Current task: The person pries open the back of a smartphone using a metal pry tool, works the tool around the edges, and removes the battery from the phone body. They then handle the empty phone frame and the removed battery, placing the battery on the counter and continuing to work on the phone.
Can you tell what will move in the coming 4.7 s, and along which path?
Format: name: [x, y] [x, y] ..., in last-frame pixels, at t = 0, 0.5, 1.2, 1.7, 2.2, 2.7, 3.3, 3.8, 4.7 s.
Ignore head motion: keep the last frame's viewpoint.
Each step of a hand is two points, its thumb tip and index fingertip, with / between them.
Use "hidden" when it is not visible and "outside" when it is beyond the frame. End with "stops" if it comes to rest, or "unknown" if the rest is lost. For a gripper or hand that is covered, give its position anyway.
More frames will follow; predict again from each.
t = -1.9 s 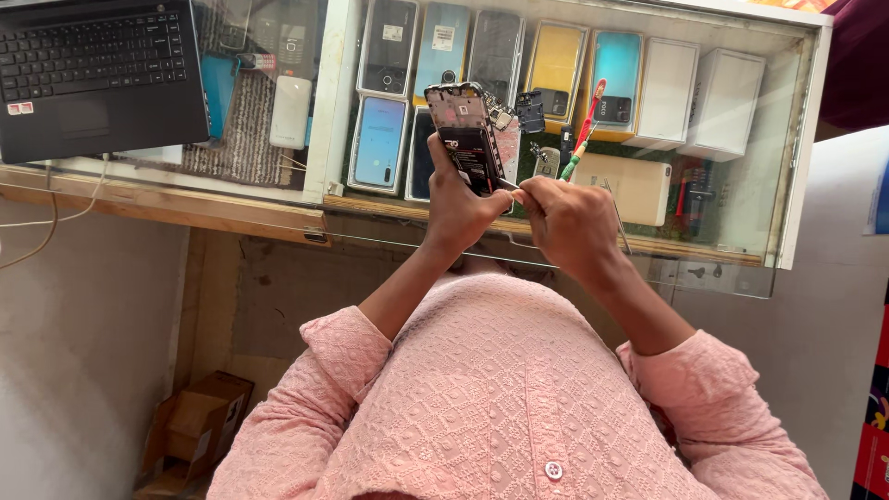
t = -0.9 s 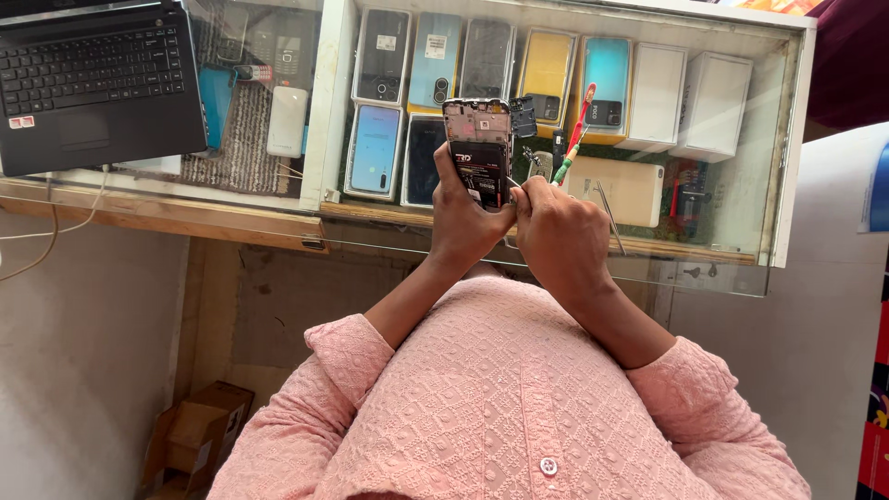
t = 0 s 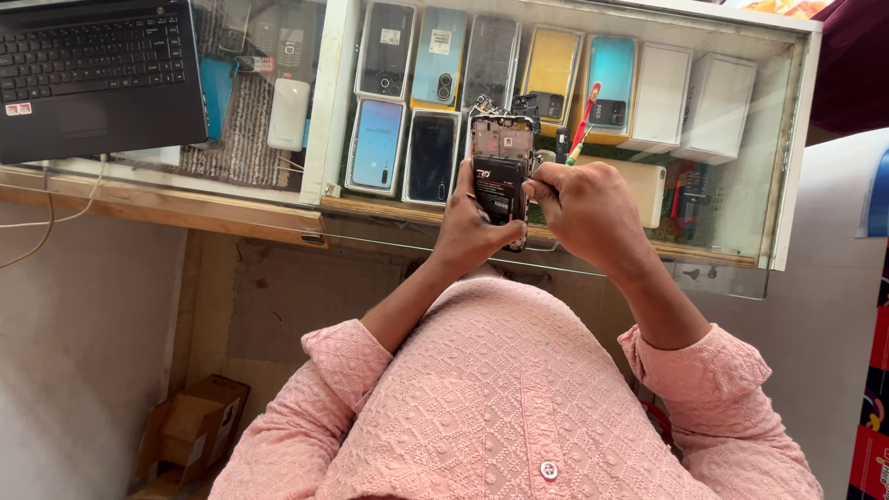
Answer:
opened smartphone frame: [501, 178] [497, 183] [481, 167] [490, 176] [521, 190] [528, 216] [529, 217] [530, 214] [545, 207]
black phone battery: [497, 189] [489, 192] [472, 175] [480, 184] [511, 199] [516, 225] [517, 226] [496, 218] [451, 220]
flat metal pry tool: hidden hidden [586, 177] [660, 187] [662, 196] stops
left hand: [522, 223]/[495, 170] [512, 226]/[493, 173] [497, 205]/[487, 154] [487, 224]/[519, 152] [526, 239]/[524, 170] [519, 265]/[526, 194] [517, 262]/[530, 193] [493, 231]/[509, 168] [436, 194]/[468, 171]
right hand: [522, 183]/[535, 187] [514, 183]/[530, 191] [594, 174]/[601, 189] [664, 177]/[663, 161] [537, 206]/[540, 139] [531, 229]/[494, 173] [536, 226]/[493, 172] [537, 197]/[514, 164] [562, 178]/[527, 147]

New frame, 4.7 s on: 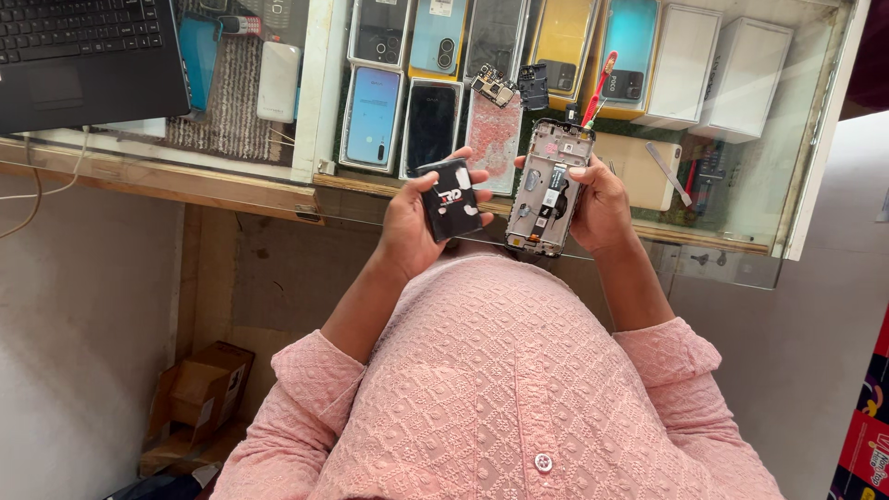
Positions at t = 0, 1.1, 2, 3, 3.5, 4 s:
opened smartphone frame: [547, 187] [576, 189] [593, 180] [577, 190] [570, 191] [564, 170]
black phone battery: [449, 199] [452, 219] [422, 204] [395, 147] [401, 148] [394, 161]
left hand: [433, 171]/[467, 146] [441, 170]/[452, 180] [373, 146]/[448, 148] [441, 120]/[393, 125] [433, 141]/[394, 106] [514, 191]/[520, 187]
right hand: [567, 157]/[530, 121] [558, 197]/[572, 126] [600, 171]/[584, 126] [563, 168]/[571, 135] [601, 153]/[561, 133] [647, 153]/[564, 126]

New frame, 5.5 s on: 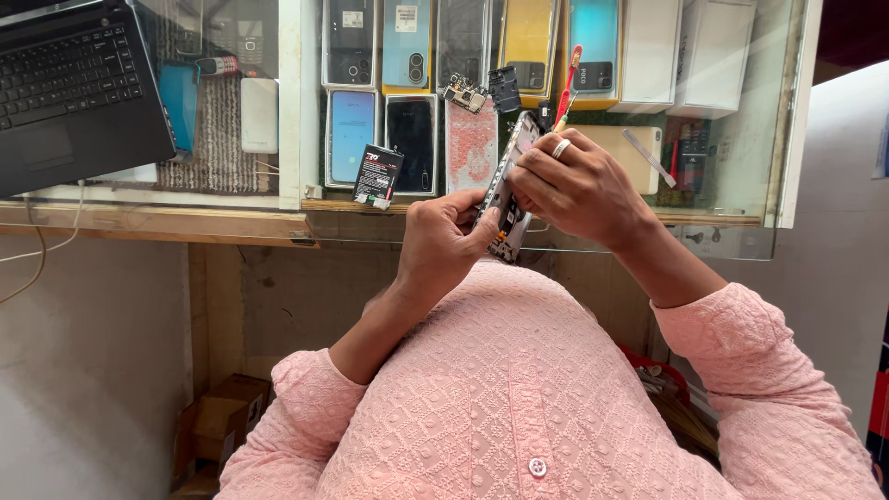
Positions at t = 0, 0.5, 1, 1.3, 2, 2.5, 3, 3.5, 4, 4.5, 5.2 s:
opened smartphone frame: [511, 187] [518, 175] [517, 177] [522, 180] [520, 175] [521, 175] [518, 184] [517, 192] [492, 179] [491, 173] [508, 167]
small gray scrap of tape: hidden hidden hidden hidden hidden hidden hidden hidden [586, 143] [566, 198] [561, 205]
left hand: [497, 211]/[500, 197] [500, 209]/[501, 186] [505, 213]/[505, 191] [498, 207]/[500, 187] [497, 210]/[497, 181] [496, 209]/[494, 179] [495, 212]/[494, 184] [492, 211]/[496, 190] [459, 196]/[464, 180] [452, 190]/[465, 180] [483, 205]/[482, 185]
right hand: [513, 196]/[511, 173] [517, 180]/[516, 165] [519, 172]/[523, 169] [526, 174]/[530, 172] [512, 176]/[528, 160] [521, 168]/[530, 169] [530, 160]/[528, 166] [541, 151]/[538, 154] [609, 140]/[596, 151] [554, 184]/[562, 182] [535, 201]/[540, 158]

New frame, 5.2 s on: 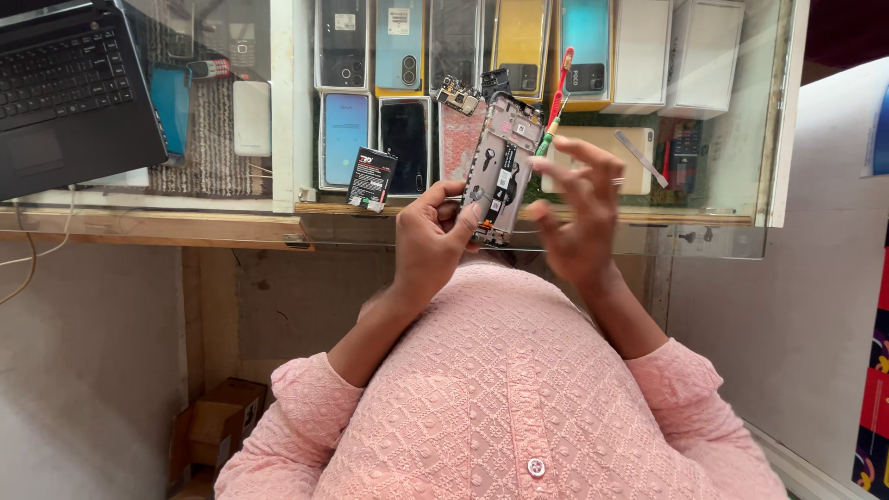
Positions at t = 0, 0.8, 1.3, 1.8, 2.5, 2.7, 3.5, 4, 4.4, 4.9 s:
opened smartphone frame: [503, 168] [509, 155] [497, 174] [493, 183] [497, 185] [497, 196] [494, 222] [503, 232] stops
left hand: [478, 206]/[477, 186] [483, 205]/[481, 181] [478, 204]/[488, 188] [472, 206]/[487, 192] [485, 223]/[489, 196] [483, 227]/[489, 203] [506, 249]/[488, 194] [514, 253]/[508, 206] [515, 262]/[505, 198] [516, 259]/[506, 199]
right hand: [529, 202]/[534, 158] [558, 183]/[552, 161] [531, 187]/[513, 178] [531, 187]/[510, 182] [531, 214]/[526, 173] [529, 215]/[523, 178] [533, 247]/[519, 195] [555, 248]/[524, 200] [560, 263]/[538, 184] [558, 255]/[535, 183]

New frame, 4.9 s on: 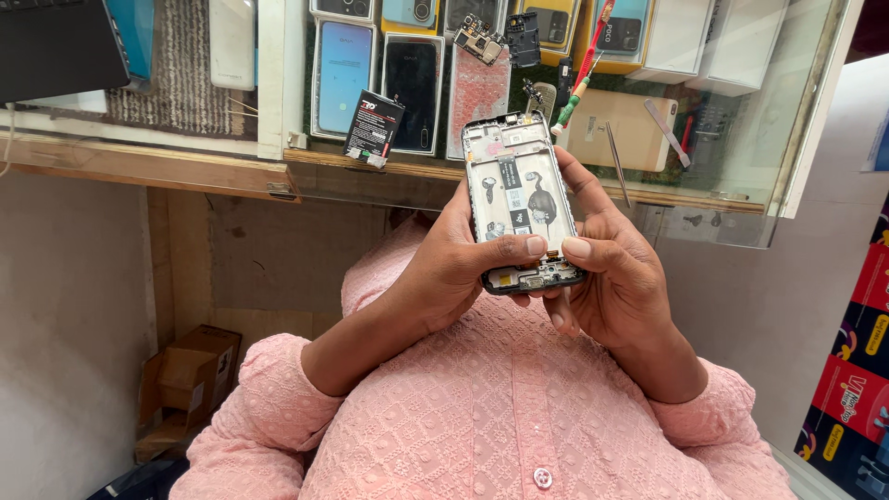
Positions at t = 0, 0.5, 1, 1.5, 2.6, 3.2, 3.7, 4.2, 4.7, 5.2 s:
opened smartphone frame: [520, 200] [520, 201] [531, 183] [527, 196] [523, 188] [524, 171] [526, 171] [520, 178] [527, 193] [486, 211]
left hand: [534, 241]/[523, 167] [531, 237]/[530, 179] [490, 194]/[527, 173] [497, 204]/[533, 201] [513, 233]/[530, 204] [530, 279]/[527, 193] [525, 289]/[530, 197] [501, 235]/[531, 194] [540, 257]/[543, 214] [501, 246]/[511, 220]
right hand: [580, 239]/[557, 152] [580, 234]/[551, 160] [576, 240]/[579, 144] [582, 213]/[544, 158] [574, 233]/[558, 153] [572, 245]/[566, 150] [573, 252]/[575, 152] [558, 267]/[569, 159] [579, 252]/[574, 149] [541, 237]/[504, 172]

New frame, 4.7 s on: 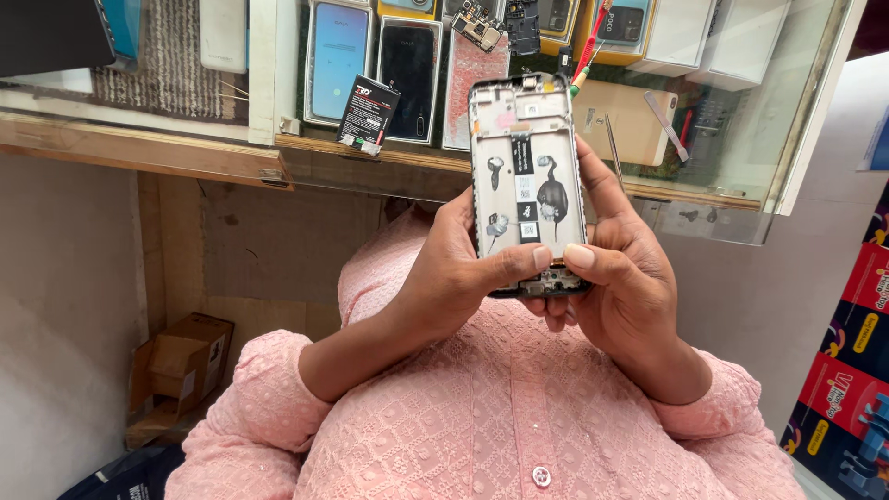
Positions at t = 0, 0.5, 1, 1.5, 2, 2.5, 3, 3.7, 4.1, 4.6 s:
opened smartphone frame: [528, 185] [486, 203] [461, 219] [450, 215] [451, 209] [458, 207] [455, 199] [444, 180] [474, 186] [460, 159]
left hand: [540, 250]/[543, 206] [501, 238]/[511, 212] [474, 242]/[497, 234] [475, 255]/[465, 216] [482, 275]/[472, 236] [488, 285]/[477, 243] [483, 276]/[476, 231] [456, 242]/[463, 201] [450, 228]/[480, 199] [455, 186]/[465, 151]
right hand: [580, 245]/[575, 140] [541, 230]/[504, 164] [517, 244]/[478, 184] [522, 241]/[473, 172] [530, 271]/[495, 176] [538, 277]/[507, 180] [537, 268]/[502, 171] [513, 237]/[499, 159] [527, 189]/[501, 157] [496, 152]/[477, 120]

